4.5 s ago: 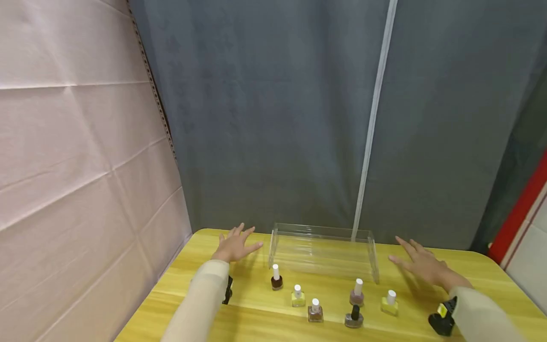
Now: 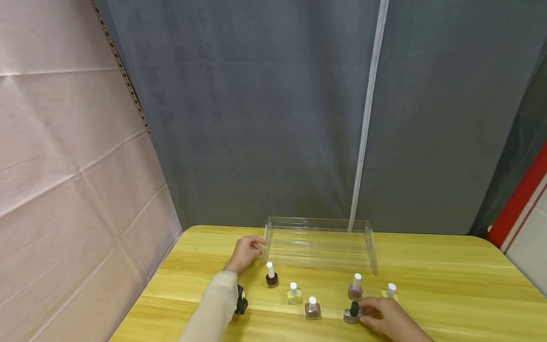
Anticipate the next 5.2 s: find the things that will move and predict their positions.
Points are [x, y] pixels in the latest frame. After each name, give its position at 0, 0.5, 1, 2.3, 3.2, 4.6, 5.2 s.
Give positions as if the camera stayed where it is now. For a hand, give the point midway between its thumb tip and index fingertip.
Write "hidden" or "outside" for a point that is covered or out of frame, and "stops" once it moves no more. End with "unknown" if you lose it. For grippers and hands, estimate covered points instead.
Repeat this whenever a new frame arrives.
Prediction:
gray nail polish bottle with black cap: [352, 314] [353, 311] [354, 310] [353, 290] [352, 275] [343, 249] [338, 240]
right hand: [358, 322] [358, 322] [360, 320] [359, 300] [357, 284] [349, 254] [344, 244]

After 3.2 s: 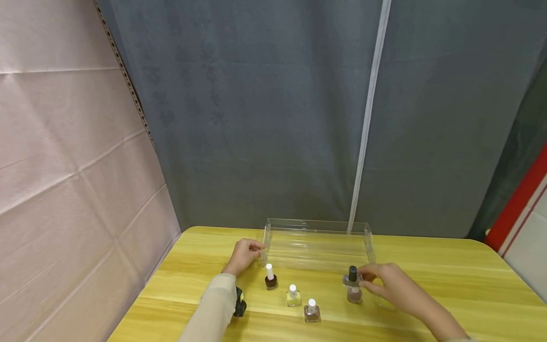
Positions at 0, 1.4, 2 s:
gray nail polish bottle with black cap: [352, 277] [343, 251] [338, 242]
right hand: [357, 286] [348, 256] [344, 246]

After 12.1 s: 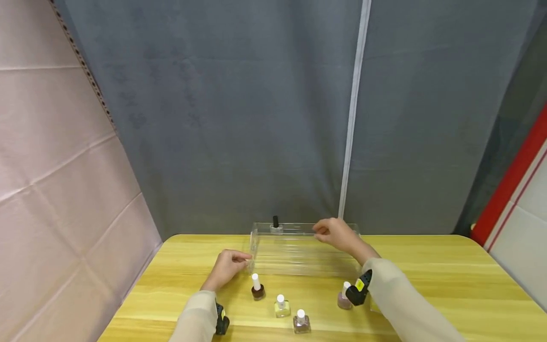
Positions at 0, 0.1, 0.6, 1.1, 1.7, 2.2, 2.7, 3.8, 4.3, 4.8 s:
right hand: [314, 236] [315, 237] [325, 244] [330, 250] [336, 260] [339, 267] [346, 274] [364, 280] [377, 287] [385, 292]

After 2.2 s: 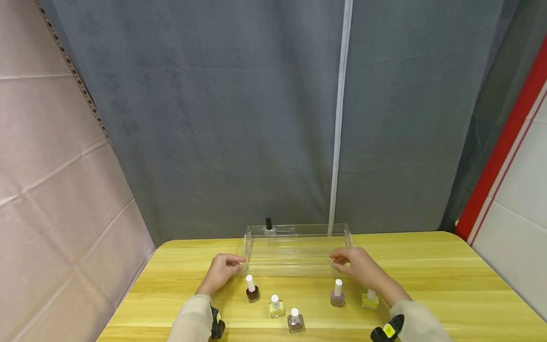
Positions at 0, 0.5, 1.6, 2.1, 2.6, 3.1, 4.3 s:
right hand: [331, 265] [337, 271] [355, 277] [367, 282] [375, 287] [376, 297] [375, 306]

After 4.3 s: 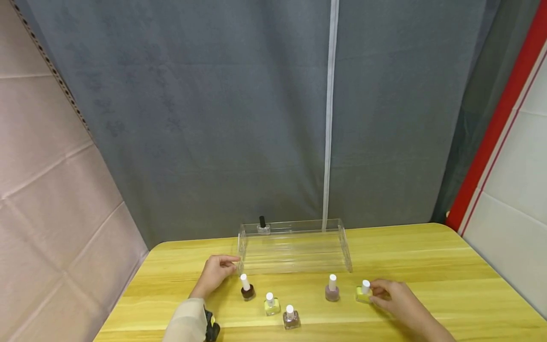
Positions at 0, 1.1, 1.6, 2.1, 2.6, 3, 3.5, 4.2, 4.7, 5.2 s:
yellow nail polish bottle with white cap: [364, 293] [364, 290] [364, 288] [364, 282] [361, 274] [358, 268] [353, 261] [346, 255] [343, 252] [339, 249]
right hand: [369, 299] [370, 295] [370, 292] [370, 286] [366, 278] [364, 275] [359, 267] [353, 259] [349, 255] [345, 253]

